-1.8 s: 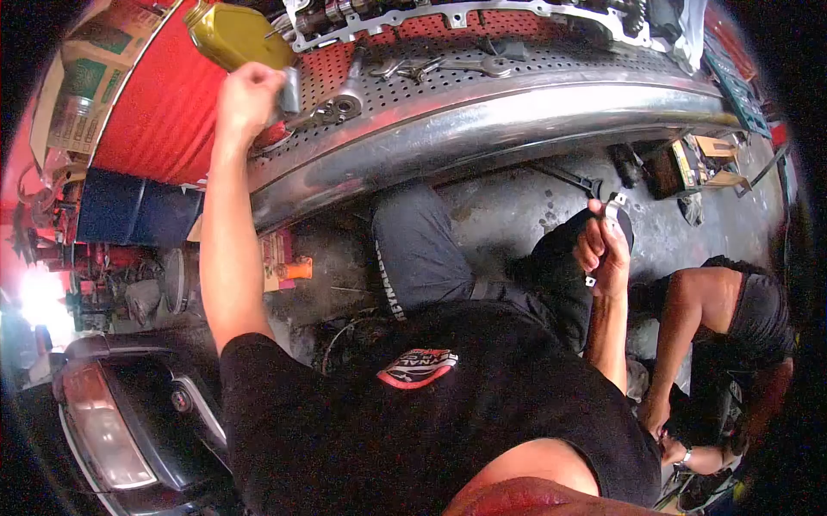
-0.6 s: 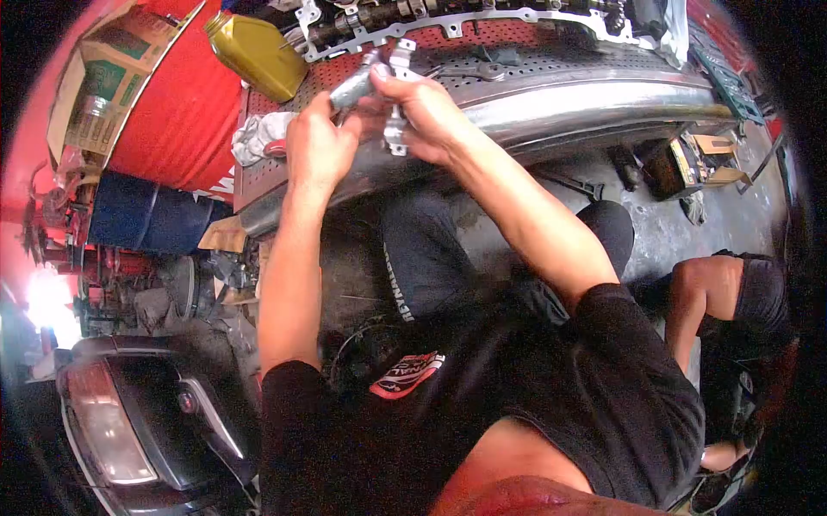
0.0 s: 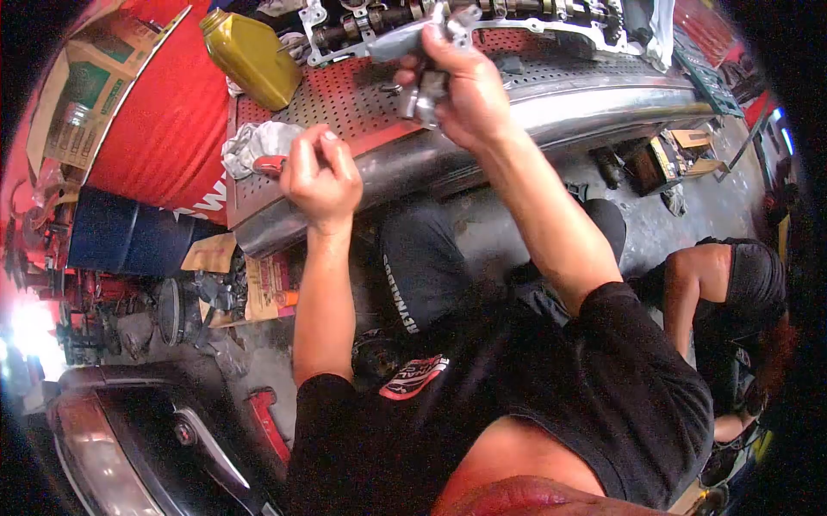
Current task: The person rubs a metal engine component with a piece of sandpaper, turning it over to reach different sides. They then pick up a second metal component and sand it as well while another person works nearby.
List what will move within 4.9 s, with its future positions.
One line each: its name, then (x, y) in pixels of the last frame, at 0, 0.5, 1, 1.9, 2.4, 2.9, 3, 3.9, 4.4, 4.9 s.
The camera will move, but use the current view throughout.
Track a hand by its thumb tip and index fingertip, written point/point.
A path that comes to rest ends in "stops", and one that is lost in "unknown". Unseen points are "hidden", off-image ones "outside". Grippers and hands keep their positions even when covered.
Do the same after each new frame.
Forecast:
silver camshaft bearing cap: (439, 71) (503, 141) (507, 160) (517, 216) (545, 170) (552, 174) (551, 179) (558, 179) (548, 187) (544, 178)
gray sandpaper with yellow backing: (398, 41) (462, 135) (472, 166) (483, 235) (509, 181) (477, 160) (468, 152) (517, 164) (499, 169) (499, 169)
steel socket extension bar: (413, 80) (471, 155) (479, 184) (492, 229) (513, 151) hidden hidden hidden hidden hidden
small chrome socket: (439, 13) (454, 83) (447, 112) (306, 140) stops
red-handled ratchet wrench: (295, 165) (300, 139) (308, 124) stops
left hand: (329, 130)/(327, 129) (343, 75)/(332, 80) (456, 109)/(459, 96) (278, 107)/(259, 105) (500, 180)/(496, 164) (486, 158)/(471, 152) (470, 159)/(456, 155) (482, 159)/(468, 141) (521, 185)/(499, 151) (478, 167)/(494, 150)
right hand: (432, 28)/(414, 42) (487, 112)/(469, 127) (495, 141)/(467, 137) (493, 218)/(491, 216) (527, 173)/(512, 162) (524, 160)/(517, 159) (531, 162)/(518, 149) (538, 169)/(540, 148) (521, 196)/(520, 169) (513, 172)/(517, 141)

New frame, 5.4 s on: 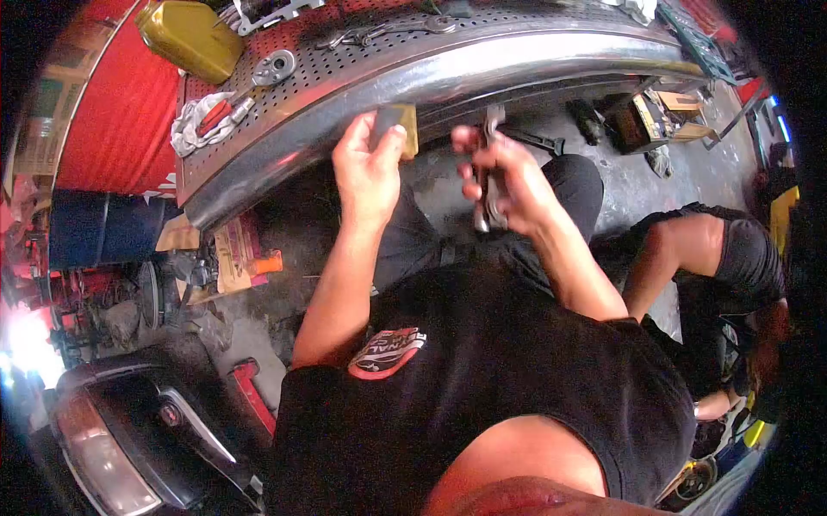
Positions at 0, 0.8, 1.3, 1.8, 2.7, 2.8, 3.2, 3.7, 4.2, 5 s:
silver camshaft bearing cap: (490, 170) (498, 184) (485, 197) (495, 206) (531, 166) (556, 164) (537, 177) (572, 156) (621, 148) (569, 136)
gray sandpaper with yellow backing: (395, 132) (439, 162) (445, 167) (459, 193) (481, 157) (486, 147) (511, 130) (509, 115) (461, 103) (459, 83)
steel socket extension bar: hidden hidden (467, 196) (465, 200) (490, 170) (500, 166) (517, 142) (530, 123) (571, 108) (526, 93)
left hand: (398, 125)/(399, 115) (439, 163)/(437, 144) (447, 184)/(442, 152) (444, 197)/(437, 176) (472, 148)/(469, 137) (476, 137)/(474, 127) (511, 122)/(507, 111) (517, 118)/(509, 68) (460, 96)/(473, 72) (457, 53)/(451, 39)
right hand: (478, 157)/(458, 136) (483, 155)/(483, 151) (459, 180)/(459, 176) (475, 183)/(469, 179) (508, 144)/(501, 137) (524, 161)/(521, 137) (522, 171)/(532, 131) (533, 153)/(536, 114) (577, 143)/(567, 112) (528, 128)/(531, 103)

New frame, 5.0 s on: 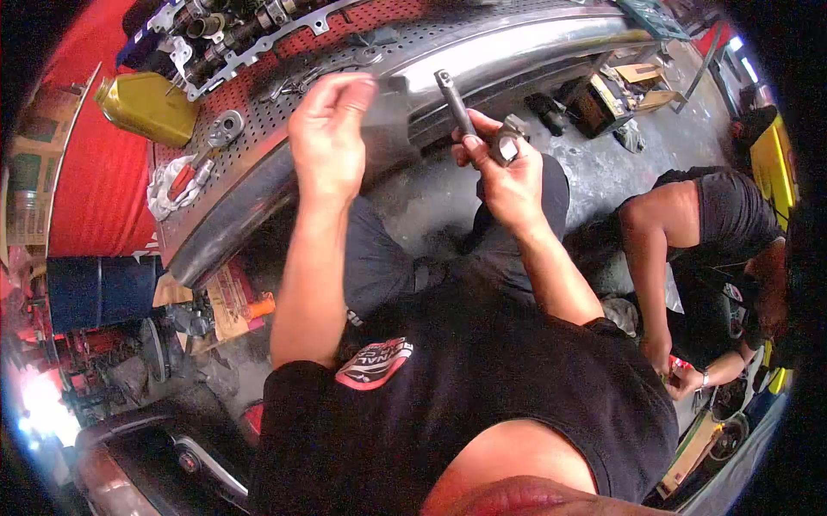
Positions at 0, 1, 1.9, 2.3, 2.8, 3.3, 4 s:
silver camshaft bearing cap: (508, 139) (502, 145) (448, 155) (461, 138) (476, 121) (479, 105) (468, 125)
gray sandpaper with yellow backing: (382, 116) (422, 128) (408, 106) (399, 106) (418, 110) (414, 79) (408, 100)
steel socket extension bar: (456, 107) (445, 118) (391, 129) (393, 136) (419, 135) (414, 99) (411, 118)
left hand: (374, 87)/(367, 74) (420, 130)/(413, 89) (397, 129)/(397, 113) (395, 127)/(381, 92) (404, 141)/(407, 113) (400, 111)/(399, 88) (398, 115)/(397, 106)
right hand: (463, 142)/(464, 116) (460, 151)/(456, 121) (424, 163)/(411, 135) (425, 161)/(409, 133) (444, 148)/(426, 129) (430, 99)/(446, 98) (431, 105)/(435, 109)

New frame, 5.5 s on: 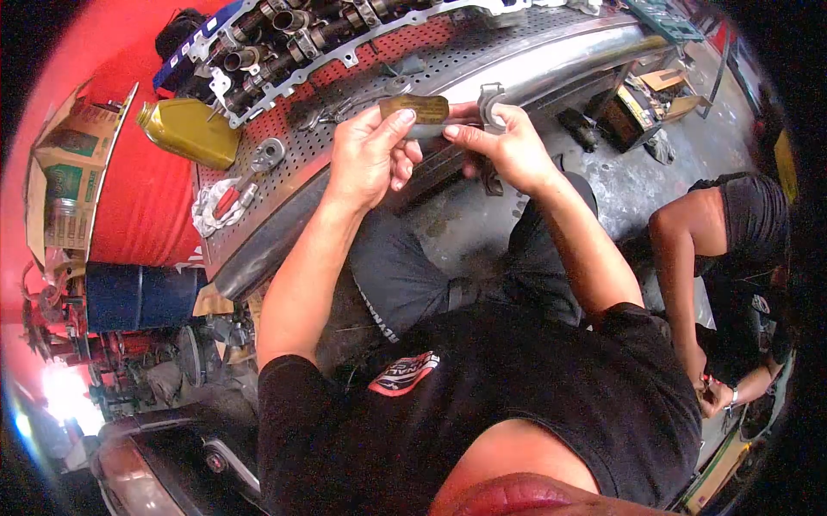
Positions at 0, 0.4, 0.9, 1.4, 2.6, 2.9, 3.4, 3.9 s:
silver camshaft bearing cap: (491, 137) (490, 128) (503, 114) (511, 134) (526, 109) (534, 133) (543, 216) (526, 186)
gray sandpaper with yellow backing: (416, 115) (415, 112) (418, 108) (421, 94) (476, 151) (477, 129) (537, 185) (521, 166)
steel socket extension bar: (424, 130) (426, 119) (433, 114) (432, 102) (474, 154) (475, 133) (534, 186) (518, 168)
left hand: (406, 112)/(419, 117) (411, 114)/(417, 109) (395, 99)/(408, 96) (428, 72)/(418, 69) (485, 119)/(497, 131) (468, 130)/(473, 126) (503, 200)/(532, 186) (500, 192)/(515, 174)
right hand: (448, 134)/(442, 119) (449, 120)/(442, 112) (452, 131)/(437, 97) (461, 123)/(453, 104) (495, 102)/(494, 109) (504, 122)/(503, 119) (543, 209)/(537, 208) (520, 184)/(518, 190)

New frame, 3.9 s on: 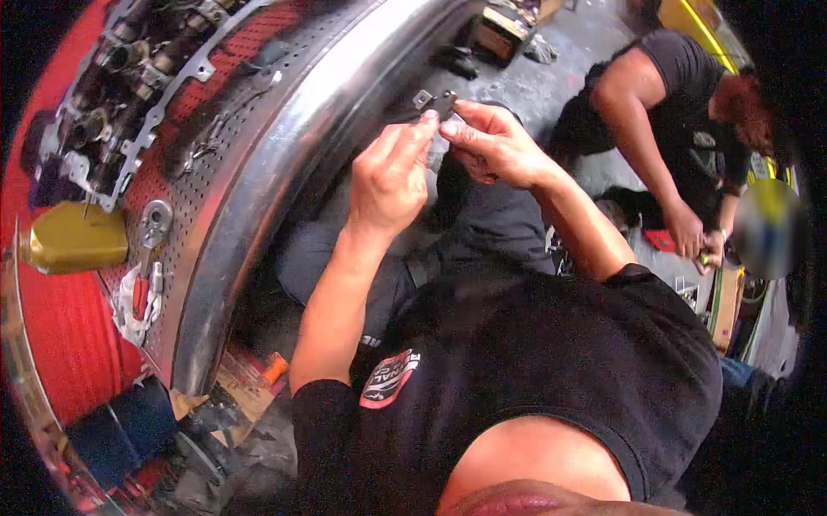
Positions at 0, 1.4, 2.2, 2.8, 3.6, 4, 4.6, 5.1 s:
silver camshaft bearing cap: (452, 126) (352, 69) (314, 21) (287, 53) (269, 132) (269, 114) (320, 86) (310, 85)
gray sandpaper with yellow backing: (439, 107) (332, 45) (182, 124) (188, 151) hidden hidden (287, 72) (286, 65)
steel socket extension bar: (437, 111) (330, 50) (192, 140) (197, 165) hidden hidden (283, 79) (282, 70)
left hand: (425, 144)/(437, 117) (316, 96)/(330, 49) (197, 150)/(169, 129) (199, 178)/(172, 158) (181, 53)/(167, 36) (190, 42)/(170, 28) (266, 104)/(277, 62) (267, 107)/(283, 69)
right hand: (446, 127)/(443, 135) (348, 73)/(353, 81) (328, 51)/(328, 9) (310, 79)/(298, 44) (299, 201)/(254, 107) (298, 179)/(265, 91) (320, 62)/(306, 65) (311, 88)/(275, 69)

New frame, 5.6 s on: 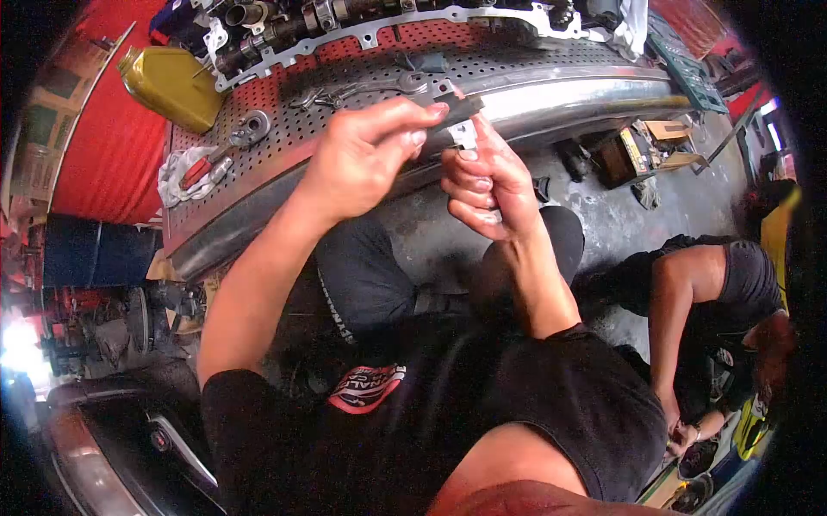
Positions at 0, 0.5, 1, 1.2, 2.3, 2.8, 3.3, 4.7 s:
silver camshaft bearing cap: (468, 144) (470, 177) (467, 181) (463, 209) (455, 163) (454, 150) (439, 165) (432, 198)
gray sandpaper with yellow backing: (455, 112) (462, 136) (462, 141) (459, 179) (441, 131) (417, 121) (415, 132) (412, 181)
steel socket extension bar: (448, 115) (454, 141) (455, 145) (451, 182) (435, 136) (412, 125) (409, 136) (406, 185)
left hand: (418, 135)/(440, 110) (424, 155)/(444, 135) (423, 173)/(452, 148) (416, 196)/(441, 174) (407, 167)/(425, 136) (389, 146)/(399, 123) (392, 159)/(409, 145) (384, 203)/(397, 194)
right hand: (466, 155)/(450, 94) (464, 185)/(451, 113) (463, 194)/(446, 130) (461, 222)/(437, 139) (451, 180)/(432, 107) (456, 165)/(432, 107) (435, 178)/(420, 121) (436, 217)/(401, 146)

